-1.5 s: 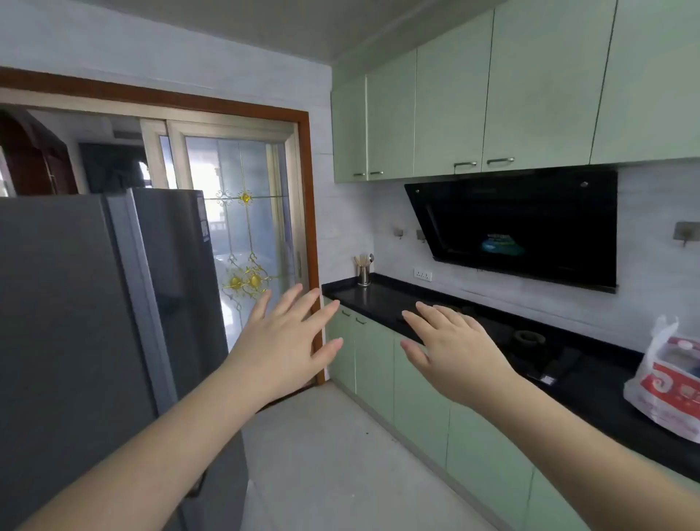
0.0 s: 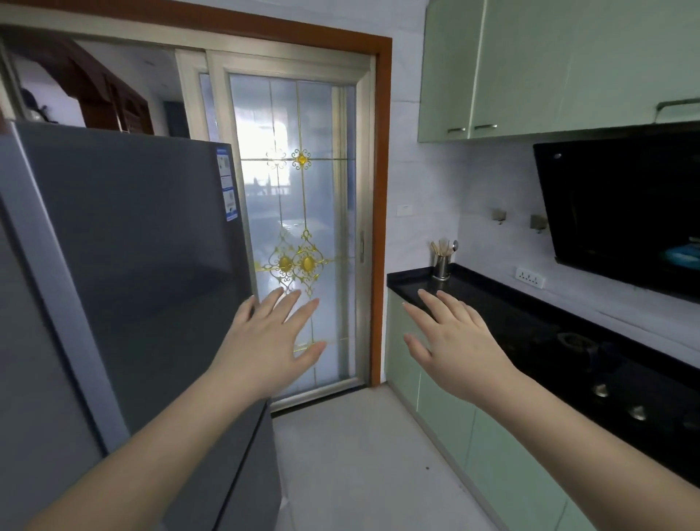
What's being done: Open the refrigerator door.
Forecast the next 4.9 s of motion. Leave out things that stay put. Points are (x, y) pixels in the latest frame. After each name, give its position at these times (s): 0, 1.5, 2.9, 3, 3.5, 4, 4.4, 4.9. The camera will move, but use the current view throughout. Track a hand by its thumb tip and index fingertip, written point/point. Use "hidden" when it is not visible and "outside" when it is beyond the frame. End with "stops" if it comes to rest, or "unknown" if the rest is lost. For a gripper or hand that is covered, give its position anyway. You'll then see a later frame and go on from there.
gray upper refrigerator door: (153, 307) (153, 307) (194, 257) (195, 257) (233, 266) (296, 294) (338, 281) (353, 263)
left hand: (323, 339)/(317, 292) (106, 343)/(46, 336) (116, 338)/(97, 358) (117, 338)/(97, 357) (182, 335)/(171, 349) (300, 312)/(284, 324) (332, 318)/(321, 319) (364, 321)/(356, 303)
right hand: (406, 329)/(405, 297) (150, 292)/(122, 260) (76, 269)/(42, 259) (80, 269)/(44, 259) (153, 264)/(126, 255) (295, 282)/(279, 258) (361, 249)/(355, 247) (400, 247)/(395, 241)

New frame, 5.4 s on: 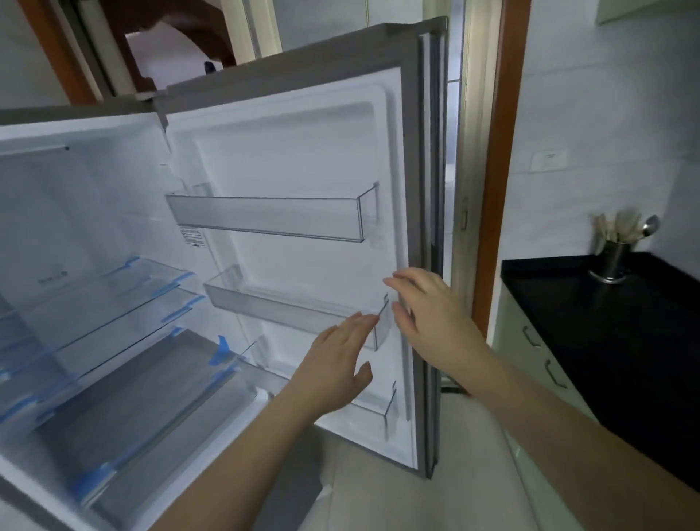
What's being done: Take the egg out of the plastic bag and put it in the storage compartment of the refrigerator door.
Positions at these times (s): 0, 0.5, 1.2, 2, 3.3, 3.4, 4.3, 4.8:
gray upper refrigerator door: (312, 257) (319, 240) (288, 234) (288, 234) hidden hidden hidden hidden
left hand: (368, 359)/(374, 312) (328, 316)/(322, 275) (325, 312)/(331, 273) (373, 339)/(384, 305) unknown
right hand: (394, 301)/(385, 278) (386, 298)/(389, 277) (389, 298)/(405, 259) (419, 326)/(428, 292) unknown

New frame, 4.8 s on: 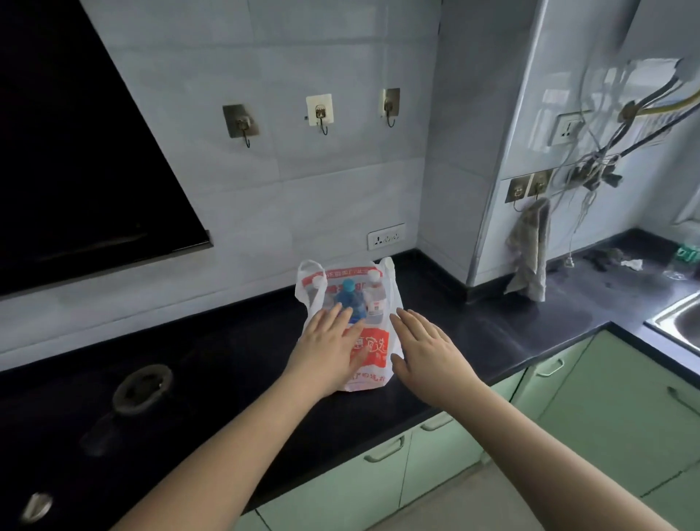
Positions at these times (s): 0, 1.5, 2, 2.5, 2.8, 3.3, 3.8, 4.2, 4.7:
white and red plastic bag: (355, 334) (350, 329) (353, 331) (353, 338) (354, 344) (354, 359) (355, 351) (353, 359) (351, 367)
left hand: (369, 341)/(364, 310) (322, 300)/(316, 291) (316, 311)/(307, 277) (317, 316)/(309, 280) (321, 323)/(313, 291) (322, 337)/(312, 313) (310, 330)/(309, 322) (336, 351)/(332, 330) (319, 370)/(328, 362)
right hand: (386, 349)/(391, 306) (358, 294)/(364, 261) (368, 298)/(375, 259) (390, 295)/(388, 278) (400, 301)/(400, 311) (398, 327)/(404, 329) (398, 328)/(402, 318) (376, 362)/(371, 336) (382, 371)/(377, 365)

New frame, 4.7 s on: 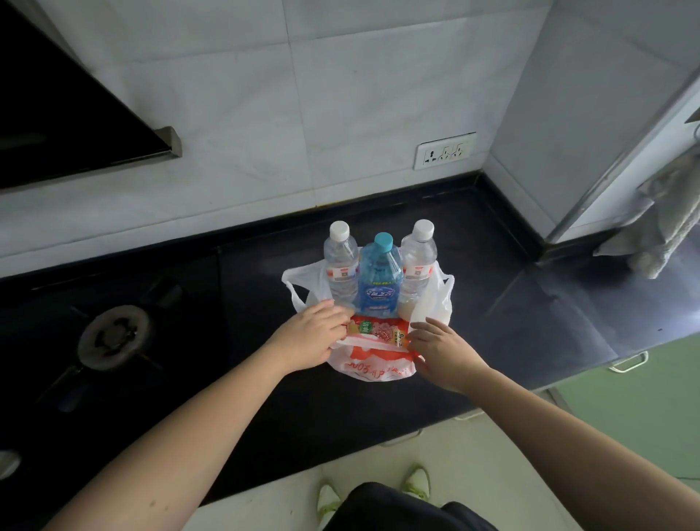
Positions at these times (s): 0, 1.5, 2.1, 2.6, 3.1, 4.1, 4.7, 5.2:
white and red plastic bag: (372, 345) (380, 337) (380, 333) (382, 342) stops
light brown egg: (348, 310) (348, 310) (348, 310) (347, 307) (346, 307) (301, 321) (195, 368) (223, 422)
light brown egg: (407, 312) (407, 312) (407, 312) (409, 310) (408, 308) (400, 318) (327, 346) (333, 353)
left hand: (330, 348)/(342, 337) (343, 336)/(338, 342) (329, 333)/(323, 317) (344, 329)/(348, 310) (347, 326)/(348, 306) (318, 325)/(306, 299) (200, 360)/(213, 331) (224, 397)/(234, 373)
right hand: (412, 359)/(406, 347) (443, 310)/(431, 304) (431, 324)/(437, 303) (415, 314)/(413, 300) (403, 314)/(404, 301) (386, 315)/(392, 305) (316, 333)/(305, 330) (317, 339)/(298, 340)

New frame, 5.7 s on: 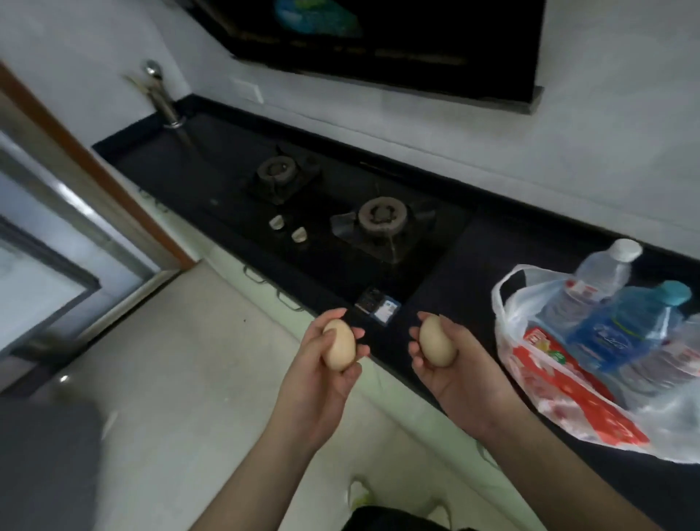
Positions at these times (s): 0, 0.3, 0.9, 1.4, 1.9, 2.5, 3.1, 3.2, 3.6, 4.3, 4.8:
light brown egg: (339, 345) (201, 417) outside outside outside outside outside outside outside outside outside
light brown egg: (436, 340) (313, 367) outside outside outside outside outside outside outside outside outside
left hand: (341, 333)/(351, 312) (199, 402)/(212, 375) outside outside outside outside outside outside outside outside outside
right hand: (433, 319)/(413, 317) (298, 347)/(282, 351) outside outside outside outside outside outside outside outside outside

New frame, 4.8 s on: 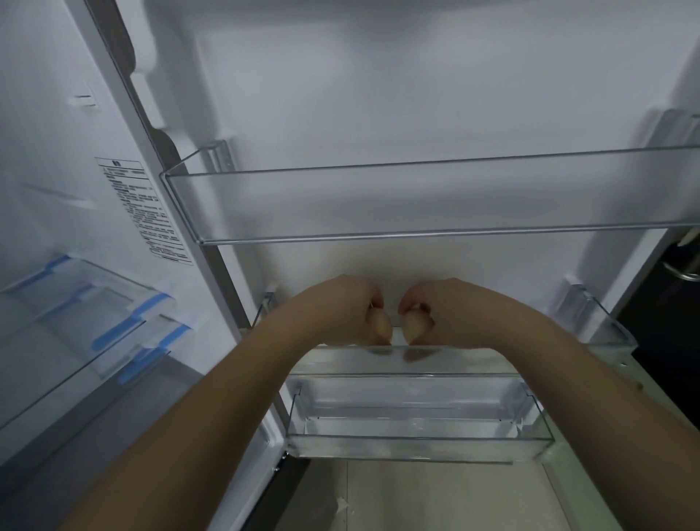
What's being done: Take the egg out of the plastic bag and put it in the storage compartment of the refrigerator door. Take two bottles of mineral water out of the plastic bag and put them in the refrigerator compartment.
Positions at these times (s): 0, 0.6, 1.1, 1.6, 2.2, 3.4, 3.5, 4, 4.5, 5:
left hand: (383, 328)/(379, 317) (390, 332)/(380, 301) (381, 312)/(369, 286) (395, 369)/(372, 315) outside/(357, 445) unknown
right hand: (402, 350)/(394, 310) (404, 335)/(409, 306) (417, 328)/(420, 312) (446, 343)/(440, 310) outside/(452, 477) unknown

